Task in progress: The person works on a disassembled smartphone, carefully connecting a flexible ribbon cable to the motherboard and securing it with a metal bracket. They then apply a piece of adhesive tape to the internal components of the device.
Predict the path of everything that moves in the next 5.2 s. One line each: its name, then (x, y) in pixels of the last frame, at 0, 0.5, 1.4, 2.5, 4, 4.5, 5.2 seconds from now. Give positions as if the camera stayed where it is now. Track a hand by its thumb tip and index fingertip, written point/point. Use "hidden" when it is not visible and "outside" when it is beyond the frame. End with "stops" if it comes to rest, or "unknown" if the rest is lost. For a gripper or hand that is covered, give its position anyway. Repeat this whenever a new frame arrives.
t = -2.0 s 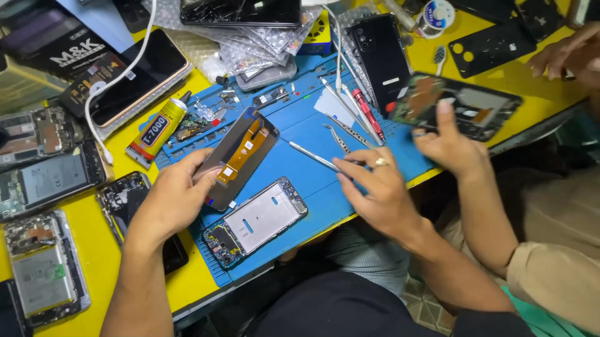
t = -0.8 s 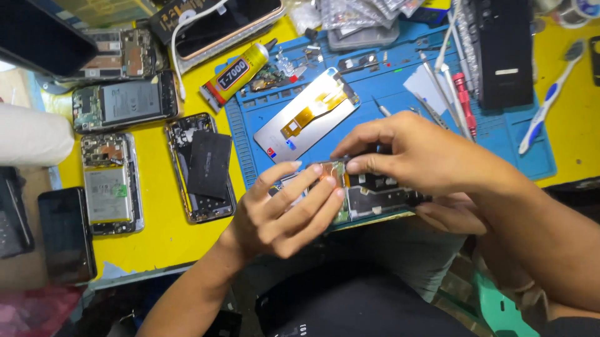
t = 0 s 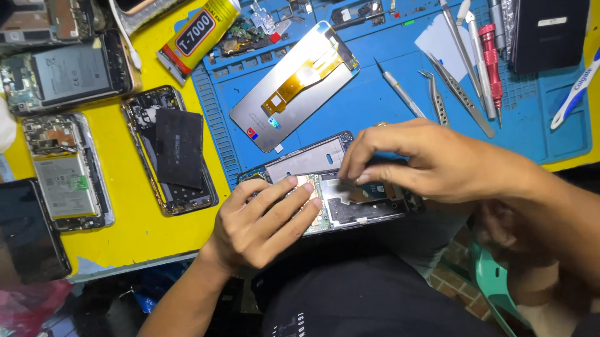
opened smartphone with green motherboard and copper shield: (345, 201) (333, 202) (324, 200) (325, 200) (330, 199) stops
left hand: (315, 206)/(317, 204) (306, 197)/(310, 193) (298, 190)/(306, 186) (302, 183)/(302, 187) (300, 180)/(306, 188) (302, 181)/(308, 184) (301, 186)/(307, 185)
right hand: (361, 179)/(351, 181) (345, 209)/(336, 181) (341, 196)/(333, 186) (342, 210)/(329, 185) (352, 236)/(335, 192) stops

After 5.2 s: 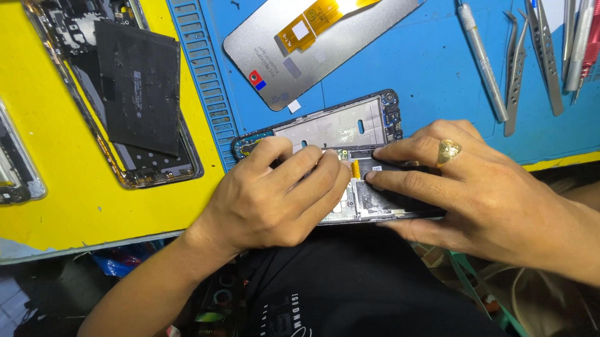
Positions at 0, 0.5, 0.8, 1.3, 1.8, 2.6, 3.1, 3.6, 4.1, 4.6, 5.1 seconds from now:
opened smartphone with green motherboard and copper shield: (366, 186) (409, 249) (381, 208) (394, 218) (399, 229) (414, 167) (411, 168) (412, 167) (414, 172) (415, 174) (409, 184)
left hand: (342, 171)/(343, 167) (374, 225)/(391, 221) (292, 183)/(323, 126) (374, 213)/(379, 200) (382, 231)/(380, 222) (394, 235)/(387, 197) (397, 228)/(395, 208) (396, 223)/(392, 209) (395, 220)/(391, 207) (399, 202)/(388, 207) (408, 202)/(384, 212)
right hand: (390, 231)/(371, 173) (400, 197)/(374, 195) (431, 176)/(412, 163) (402, 210)/(382, 199) (404, 221)/(396, 214) (445, 141)/(423, 121) (441, 150)/(415, 131) (440, 149)/(415, 129) (445, 157)/(418, 135) (445, 164)/(418, 150) (439, 177)/(409, 152)

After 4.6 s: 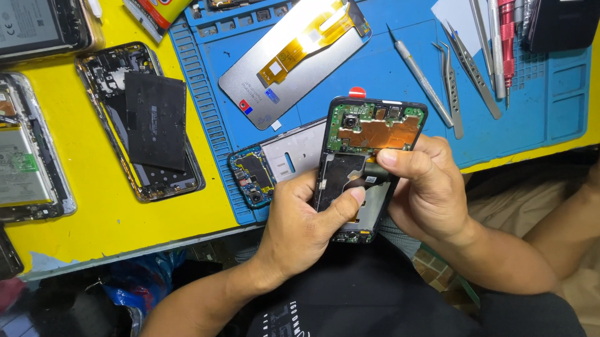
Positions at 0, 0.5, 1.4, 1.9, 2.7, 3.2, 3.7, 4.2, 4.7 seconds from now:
opened smartphone with green motherboard and copper shield: (367, 167) (361, 174) (354, 180) (352, 189) (350, 187) (350, 187) (350, 188) (352, 180) (351, 173)
left hand: (359, 191)/(353, 198) (363, 189)/(349, 201) (360, 182)/(344, 204) (358, 192)/(341, 217) (358, 193)/(348, 205) (357, 194)/(352, 193) (357, 197)/(338, 209) (365, 213)/(351, 184) (353, 201)/(342, 202)
right hand: (384, 154)/(365, 147) (379, 164)/(358, 149) (373, 170)/(353, 155) (374, 191)/(353, 170) (371, 183)/(352, 164) (368, 181)/(352, 160) (364, 182)/(352, 164) (367, 171)/(357, 154) (364, 164)/(356, 144)

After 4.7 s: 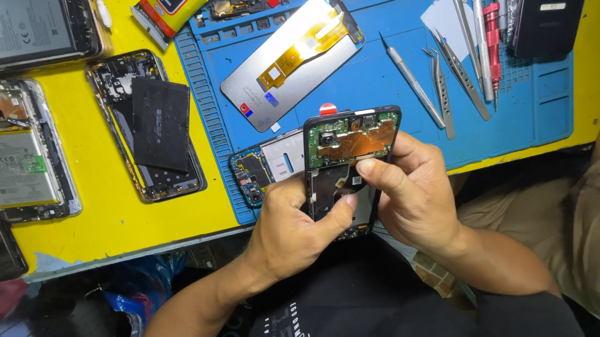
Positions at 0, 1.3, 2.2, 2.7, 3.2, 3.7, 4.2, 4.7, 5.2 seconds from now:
opened smartphone with green motherboard and copper shield: (348, 171) (346, 172) (343, 161) (340, 167) (338, 181) (341, 186) (343, 186) (348, 175) (349, 187)
left hand: (350, 198)/(340, 199) (350, 186)/(349, 165) (349, 175)/(350, 172) (351, 188)/(342, 172) (345, 191)/(346, 171) (353, 193)/(346, 169) (357, 195)/(351, 172) (352, 186)/(354, 173) (358, 201)/(358, 173)
right hand: (361, 162)/(353, 144) (368, 166)/(396, 117) (380, 178)/(379, 182) (342, 181)/(391, 180) (349, 191)/(366, 187) (353, 191)/(361, 185) (355, 193)/(363, 185) (357, 187)/(363, 177) (400, 177)/(404, 123)

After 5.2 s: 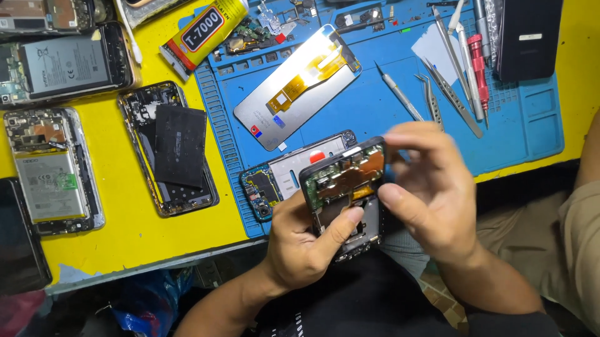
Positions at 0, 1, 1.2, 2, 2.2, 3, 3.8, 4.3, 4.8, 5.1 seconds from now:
opened smartphone with green motherboard and copper shield: (345, 199) (347, 201) (333, 186) (340, 174) (339, 173) (334, 181) (336, 186) (323, 192) (324, 196) (328, 195)
left hand: (354, 212)/(354, 187) (351, 210)/(358, 195) (342, 191)/(349, 177) (349, 203)/(348, 177) (347, 200)/(346, 179) (343, 190)/(337, 179) (348, 202)/(336, 176) (346, 208)/(331, 186) (342, 211)/(332, 183) (342, 212)/(336, 196)
right hand: (389, 189)/(392, 141) (354, 188)/(338, 175) (354, 209)/(341, 157) (350, 208)/(349, 154) (349, 209)/(348, 156) (351, 211)/(339, 177) (339, 198)/(372, 181) (329, 199)/(360, 183) (348, 189)/(359, 173) (347, 188)/(354, 177)

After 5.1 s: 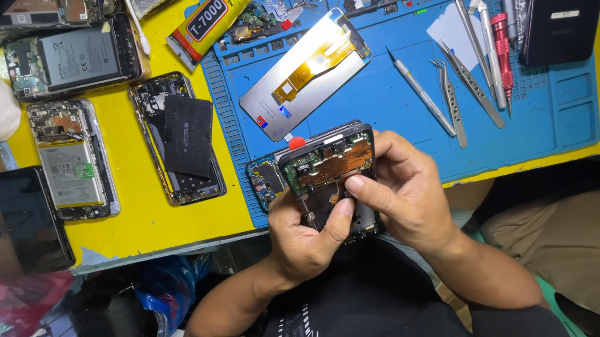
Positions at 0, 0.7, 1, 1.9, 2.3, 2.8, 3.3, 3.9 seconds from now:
opened smartphone with green motherboard and copper shield: (332, 186) (342, 169) (342, 170) (344, 172) (341, 177) (338, 178) (336, 179) (336, 173)
left hand: (347, 204)/(341, 188) (353, 215)/(348, 178) (350, 210)/(347, 184) (348, 194)/(348, 180) (347, 194)/(345, 183) (344, 195)/(343, 185) (346, 196)/(347, 176) (348, 203)/(342, 179)
right hand: (351, 180)/(359, 169) (359, 156)/(372, 151) (357, 157)/(373, 153) (360, 162)/(373, 154) (359, 171)/(365, 159) (353, 188)/(364, 162) (355, 185)/(353, 169) (351, 177)/(354, 165)

